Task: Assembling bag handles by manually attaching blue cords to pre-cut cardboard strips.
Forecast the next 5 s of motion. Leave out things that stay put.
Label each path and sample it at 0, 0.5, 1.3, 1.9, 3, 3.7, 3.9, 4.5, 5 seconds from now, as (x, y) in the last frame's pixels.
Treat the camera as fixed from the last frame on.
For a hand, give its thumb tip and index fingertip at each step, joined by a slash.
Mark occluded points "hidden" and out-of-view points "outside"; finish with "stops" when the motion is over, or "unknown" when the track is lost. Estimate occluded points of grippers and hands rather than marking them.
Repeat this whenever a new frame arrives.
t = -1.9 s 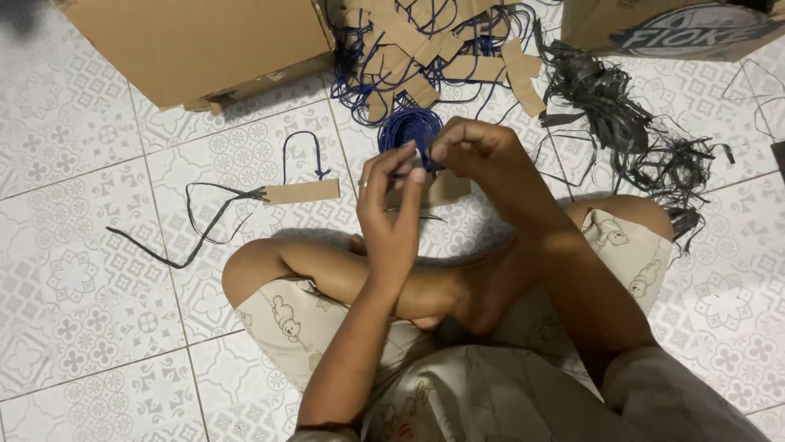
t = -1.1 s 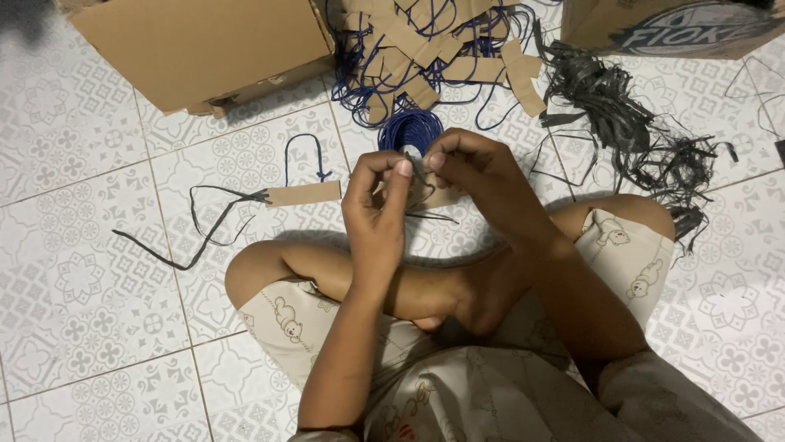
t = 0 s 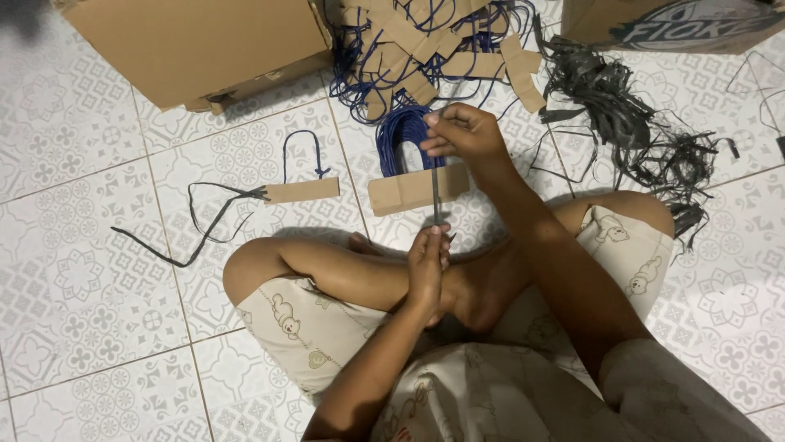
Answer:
black plastic tie strip: (435, 196) (430, 193) (425, 196) (426, 197) (427, 197) (432, 194) (435, 192) (428, 228) hidden
stack of blue-corded cardboard handles: (415, 166) (415, 166) (415, 166) (415, 166) (414, 165) (422, 149) (426, 149) (435, 150) (444, 155)
left hand: (434, 228)/(448, 228) (426, 213)/(440, 215) (423, 207)/(435, 208) (420, 212)/(424, 206) (427, 211)/(413, 208) (407, 207)/(407, 197) (399, 196)/(406, 197) (408, 197)/(412, 192) (353, 207)/(358, 203)
right hand: (431, 118)/(432, 123) (454, 120)/(469, 90) (420, 182)/(411, 177) (423, 179)/(428, 176) (421, 178)/(421, 180) (445, 164)/(435, 163) (453, 162)/(444, 162) (458, 183)/(441, 181) (477, 187)/(471, 194)

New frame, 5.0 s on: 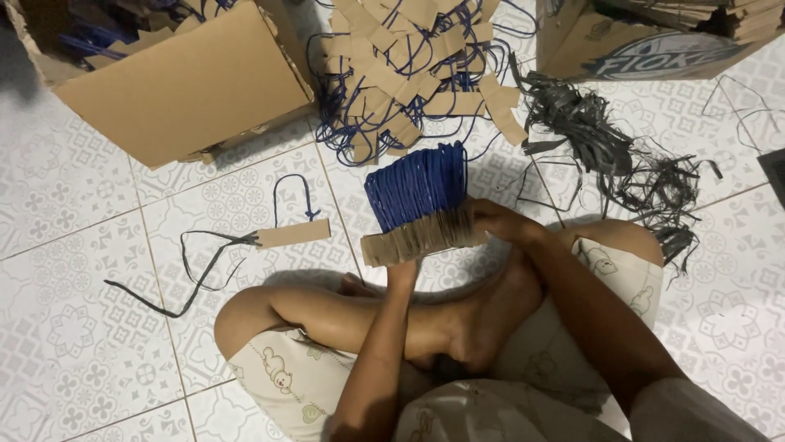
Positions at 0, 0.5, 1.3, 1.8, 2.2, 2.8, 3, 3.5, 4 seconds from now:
black plastic tie strip: hidden hidden (335, 256) (379, 217) (374, 230) (420, 213) (415, 213) (365, 245) (363, 252)
stack of blue-corded cardboard handles: (420, 209) (421, 211) (381, 182) (415, 192) (416, 204) (409, 202) stops
left hand: (344, 245)/(349, 240) (397, 233)/(396, 228) (383, 200)/(382, 194) (424, 199)/(424, 196) (420, 208)/(419, 206) (410, 216)/(410, 204) (408, 220)/(408, 206) (409, 223)/(407, 217) (406, 220)/(389, 215)
right hand: (465, 218)/(459, 225) (458, 206)/(450, 219) (453, 209)/(441, 206) (444, 223)/(440, 217) (442, 235)/(441, 228) (426, 217)/(431, 208) (429, 211)/(432, 198) (407, 207)/(399, 207) (399, 189)/(401, 188)

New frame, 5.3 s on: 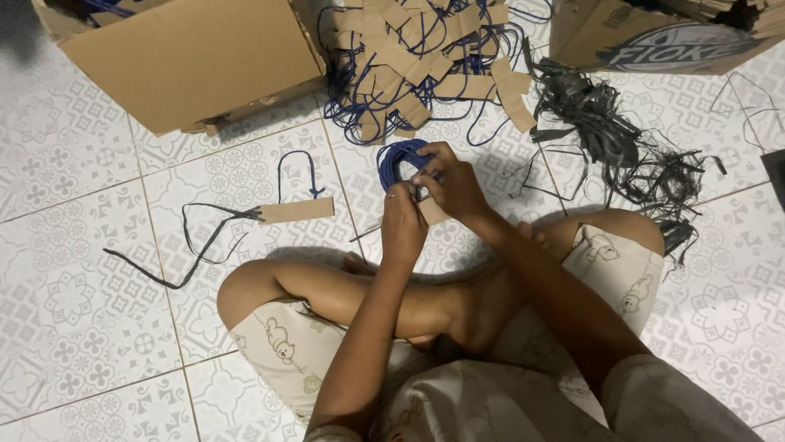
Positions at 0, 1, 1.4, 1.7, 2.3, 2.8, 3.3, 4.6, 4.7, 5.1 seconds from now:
black plastic tie strip: (412, 188) (416, 205) (411, 196) (408, 200) (429, 193) (424, 190) (425, 179) (420, 181) stops
stack of blue-corded cardboard handles: (412, 184) (414, 186) (409, 177) (410, 175) (412, 166) stops
cardboard strip with blue cord: hidden hidden hidden hidden hidden hidden hidden (506, 111) (500, 141) (418, 198)
left hand: (416, 198)/(415, 194) (417, 239)/(418, 212) (406, 220)/(407, 200) (400, 225)/(392, 223) (435, 213)/(429, 207) (427, 205)/(424, 203) (429, 186)/(428, 185) (421, 184)/(418, 182) stops
right hand: (414, 178)/(418, 163) (432, 220)/(435, 224) (419, 204)/(422, 208) (413, 195)/(416, 191) (414, 174)/(417, 171) (417, 166)/(420, 160) (424, 166)/(425, 161) outside (515, 31)/(510, 23) (435, 141)/(440, 109)

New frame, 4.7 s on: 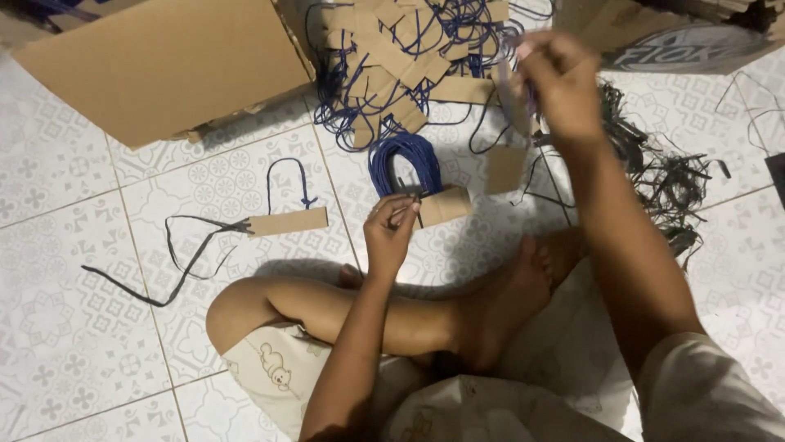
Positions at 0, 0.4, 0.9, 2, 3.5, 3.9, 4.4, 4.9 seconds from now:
black plastic tie strip: (418, 206) (416, 201) (419, 221) (420, 221) (437, 247) (433, 237) (435, 220) (438, 203)
cardboard strip with blue cord: (505, 168) (417, 223) (415, 200) (412, 195) (404, 227) (406, 224) hidden hidden
left hand: (418, 208)/(415, 204) (417, 211)/(411, 203) (408, 215)/(404, 210) (416, 213)/(410, 217) (436, 244)/(435, 239) (429, 240)/(429, 238) (428, 203)/(426, 206) (438, 203)/(432, 206)
right hand: (524, 53)/(518, 43) (435, 163)/(440, 130) (439, 218)/(443, 194) (439, 190)/(428, 169) (420, 210)/(421, 206) (430, 198)/(430, 193) (422, 194)/(419, 197) (448, 233)/(455, 162)

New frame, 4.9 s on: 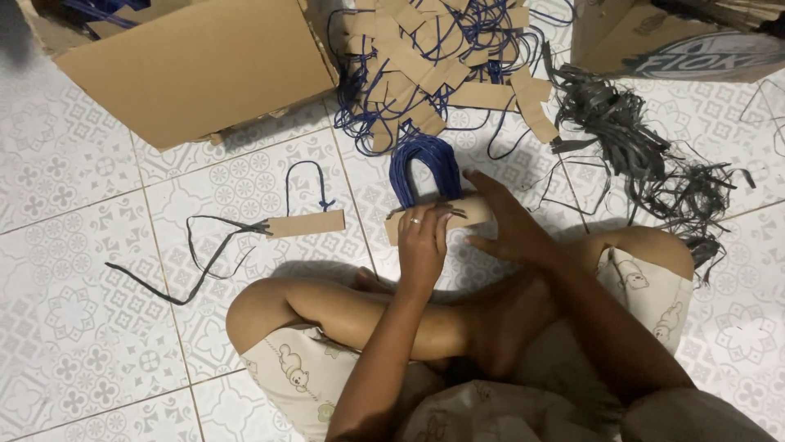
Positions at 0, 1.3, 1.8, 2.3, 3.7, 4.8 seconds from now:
black plastic tie strip: (451, 212) (448, 210) (448, 211) (451, 218) (444, 234) (447, 253)
cardboard strip with blue cord: (408, 61) (410, 62) (426, 68) (449, 197) (426, 195) (428, 222)
left hand: (452, 212)/(446, 215) (441, 213)/(441, 208) (443, 216)/(444, 207) (433, 220)/(431, 208) (444, 227)/(440, 231) (443, 252)/(440, 249)
right hand: (461, 242)/(469, 172) (434, 97)/(429, 77) (442, 102)/(446, 89) (497, 171)/(496, 162) (448, 212)/(446, 194) (436, 205)/(437, 202)

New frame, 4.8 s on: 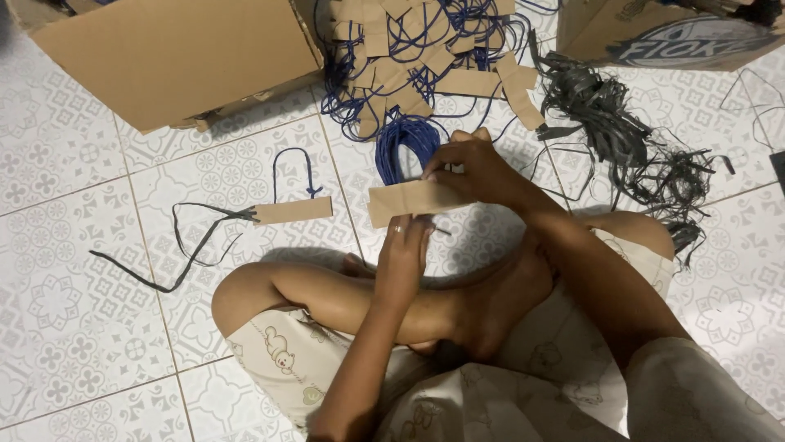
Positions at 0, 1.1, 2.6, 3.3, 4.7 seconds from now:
black plastic tie strip: (438, 228) (415, 185) (437, 182) (439, 188) hidden
cardboard strip with blue cord: hidden hidden (447, 43) (481, 23) (417, 211)
cardboard strip with blue cord: hidden hidden hidden (440, 31) (380, 121)
left hand: (434, 227)/(431, 224) (434, 186)/(427, 187) (430, 186)/(431, 178) (431, 193)/(432, 183) (434, 210)/(433, 200)
right hand: (427, 182)/(429, 179) (413, 174)/(432, 175) (447, 69)/(439, 47) (517, 8)/(515, 1) (457, 183)/(436, 160)

